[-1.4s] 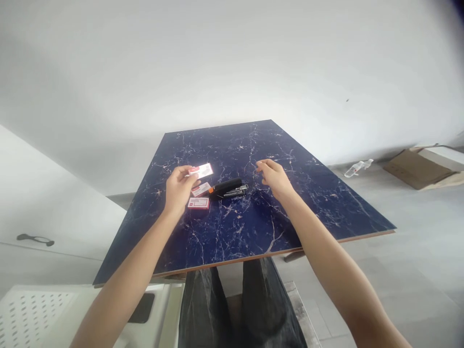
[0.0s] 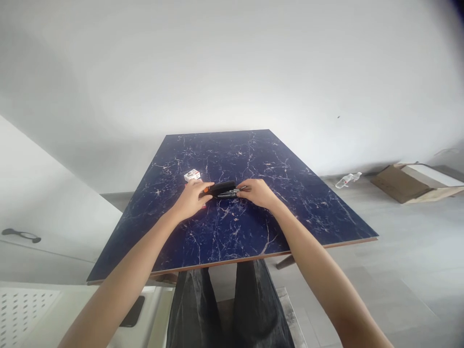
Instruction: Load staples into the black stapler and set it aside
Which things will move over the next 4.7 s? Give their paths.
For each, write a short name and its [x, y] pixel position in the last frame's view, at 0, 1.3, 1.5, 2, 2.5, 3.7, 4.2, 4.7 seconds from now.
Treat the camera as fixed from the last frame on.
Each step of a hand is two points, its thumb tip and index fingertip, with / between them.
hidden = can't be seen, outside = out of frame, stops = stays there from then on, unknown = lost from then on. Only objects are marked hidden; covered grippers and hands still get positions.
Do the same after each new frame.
left hand: [211, 196]/[215, 183] [214, 192]/[219, 185] [228, 198]/[234, 189] [214, 187]/[216, 179] [203, 183]/[205, 174] [210, 199]/[211, 181] [222, 201]/[218, 183] [200, 212]/[196, 204]
right hand: [239, 194]/[237, 189] [247, 179]/[246, 177] [238, 188]/[235, 185] [242, 187]/[241, 185] [240, 191]/[240, 190] [244, 196]/[237, 189] [241, 196]/[238, 189] [245, 189]/[242, 186]

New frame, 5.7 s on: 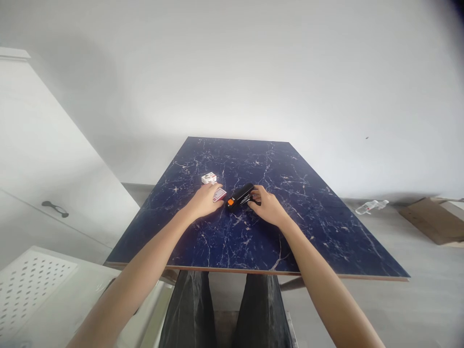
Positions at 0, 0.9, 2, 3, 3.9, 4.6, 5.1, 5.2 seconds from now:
black stapler with orange tab: [241, 197] [237, 199] [237, 200] [237, 199] [236, 200] [238, 194] [284, 184] [302, 184]
white printed staple box: [209, 179] [209, 179] [209, 179] [209, 179] [227, 191] [230, 190] [273, 179] [291, 179]
red and white staple box: [209, 188] [209, 188] [215, 194] [227, 203] [227, 206] [230, 203] [277, 188] [296, 187]
red and white staple box: [219, 194] [226, 204] [226, 205] [226, 211] [226, 215] [229, 212] [274, 206] [282, 205]
left hand: [221, 201]/[223, 188] [228, 219]/[235, 190] [217, 202]/[224, 188] [229, 218]/[235, 189] [228, 185]/[234, 183] [226, 218]/[232, 181] [278, 202]/[275, 171] [297, 201]/[293, 170]
right hand: [251, 202]/[250, 188] [238, 224]/[244, 180] [242, 222]/[243, 183] [242, 222]/[242, 183] [244, 220]/[242, 183] [240, 210]/[243, 185] [291, 194]/[293, 178] [310, 190]/[311, 178]

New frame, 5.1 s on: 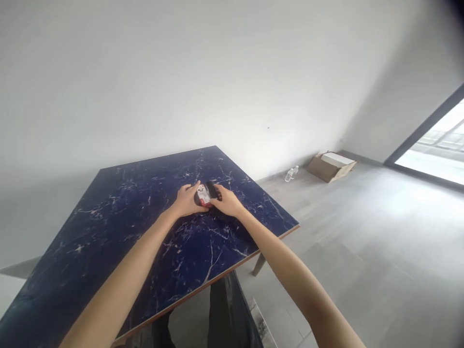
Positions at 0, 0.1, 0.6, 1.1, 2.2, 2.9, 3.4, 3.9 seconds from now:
black stapler with orange tab: [212, 190] [227, 185] [243, 179] stops
white printed staple box: [202, 189] [217, 183] [234, 180] stops
red and white staple box: [204, 198] [221, 190] [239, 187] [239, 187] [239, 187] [239, 187] [239, 187] hidden
red and white staple box: [203, 217] [210, 213] [240, 193] [240, 193] [240, 193] [240, 193] [240, 193] hidden
left hand: [208, 210]/[200, 182] [224, 202]/[215, 176] [225, 194]/[220, 183] [165, 209]/[154, 195] [172, 221]/[169, 208] [173, 224]/[167, 207] [176, 224]/[167, 206] [149, 218]/[142, 204]
right hand: [214, 200]/[213, 185] [229, 190]/[228, 178] [250, 177]/[251, 172] [183, 221]/[185, 225] [172, 228]/[178, 206] [179, 224]/[183, 200] [180, 224]/[182, 208] [228, 189]/[237, 174]

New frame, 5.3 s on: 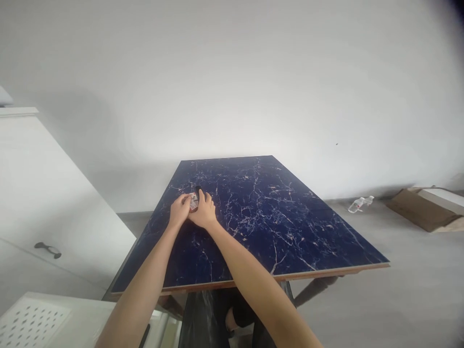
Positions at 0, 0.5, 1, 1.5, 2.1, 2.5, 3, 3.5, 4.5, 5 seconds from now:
black stapler with orange tab: [199, 192] [200, 200] [195, 204] [200, 201] [206, 205] [204, 206] stops
red and white staple box: [194, 204] [189, 201] hidden hidden hidden hidden [185, 201] [203, 202] [213, 217] [214, 217]
left hand: [188, 198]/[191, 196] [190, 202]/[190, 194] [185, 198]/[189, 196] [200, 204]/[198, 199] [189, 204]/[195, 202] [185, 208]/[193, 201] [181, 201]/[179, 195] [198, 204]/[198, 197] [201, 212]/[203, 206] [218, 225]/[214, 212]
right hand: [189, 213]/[200, 189] [199, 215]/[201, 194] [202, 214]/[207, 191] [217, 203]/[216, 189] [215, 208]/[214, 197] [217, 209]/[215, 202] [225, 207]/[221, 206] [213, 199]/[210, 198] [215, 197]/[215, 195] [217, 195]/[217, 194]

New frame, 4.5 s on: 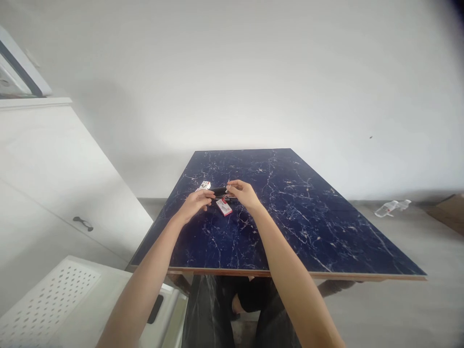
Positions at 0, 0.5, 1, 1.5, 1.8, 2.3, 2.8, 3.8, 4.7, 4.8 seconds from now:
red and white staple box: [224, 207] [225, 207] [208, 189] [213, 188] [212, 188] [211, 189] [211, 188] stops
left hand: [213, 201]/[214, 195] [229, 215]/[225, 202] [206, 189]/[201, 191] [209, 190]/[206, 193] [208, 190]/[205, 191] [206, 189]/[206, 188] [207, 189]/[208, 187] [209, 190]/[210, 187] [209, 193]/[209, 186] [210, 194]/[210, 187]
right hand: [227, 187]/[227, 186] [230, 185]/[229, 185] [225, 186]/[226, 185] [221, 191]/[220, 186] [220, 193]/[218, 187] [220, 195]/[218, 187] [227, 183]/[228, 181] [224, 189]/[226, 185] [224, 185]/[226, 184] [225, 184]/[227, 184]

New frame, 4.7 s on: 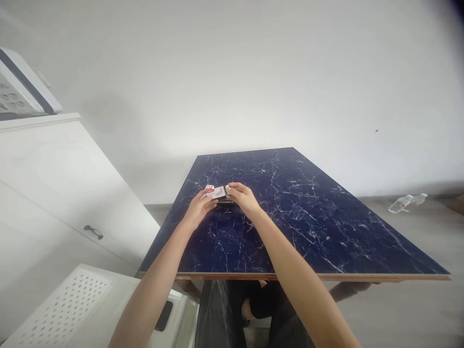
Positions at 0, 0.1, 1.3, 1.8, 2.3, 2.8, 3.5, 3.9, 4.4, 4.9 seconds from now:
black stapler with orange tab: [224, 201] [224, 201] [224, 201] [224, 201] [224, 197] [221, 197] [216, 197] [215, 197] [217, 198] [226, 200]
red and white staple box: [216, 192] [217, 192] [202, 211] [202, 211] [210, 212] [210, 213] [210, 213] [208, 215] [217, 207] [217, 207]
red and white staple box: hidden hidden [202, 197] [189, 194] [193, 203] [198, 212] [198, 212] [198, 212] [198, 212] [211, 214]
left hand: [212, 197]/[212, 190] [213, 198]/[213, 190] [196, 194]/[197, 197] [195, 195]/[190, 187] [211, 213]/[212, 212] [205, 187]/[206, 188] [193, 192]/[190, 191] [201, 204]/[200, 193] [202, 195]/[200, 187] [217, 192]/[223, 190]
right hand: [227, 188]/[228, 187] [228, 187]/[229, 187] [240, 183]/[239, 186] [240, 183]/[238, 187] [243, 187]/[243, 191] [240, 185]/[243, 192] [230, 192]/[234, 197] [214, 223]/[214, 214] [227, 199]/[226, 198] [233, 201]/[233, 198]

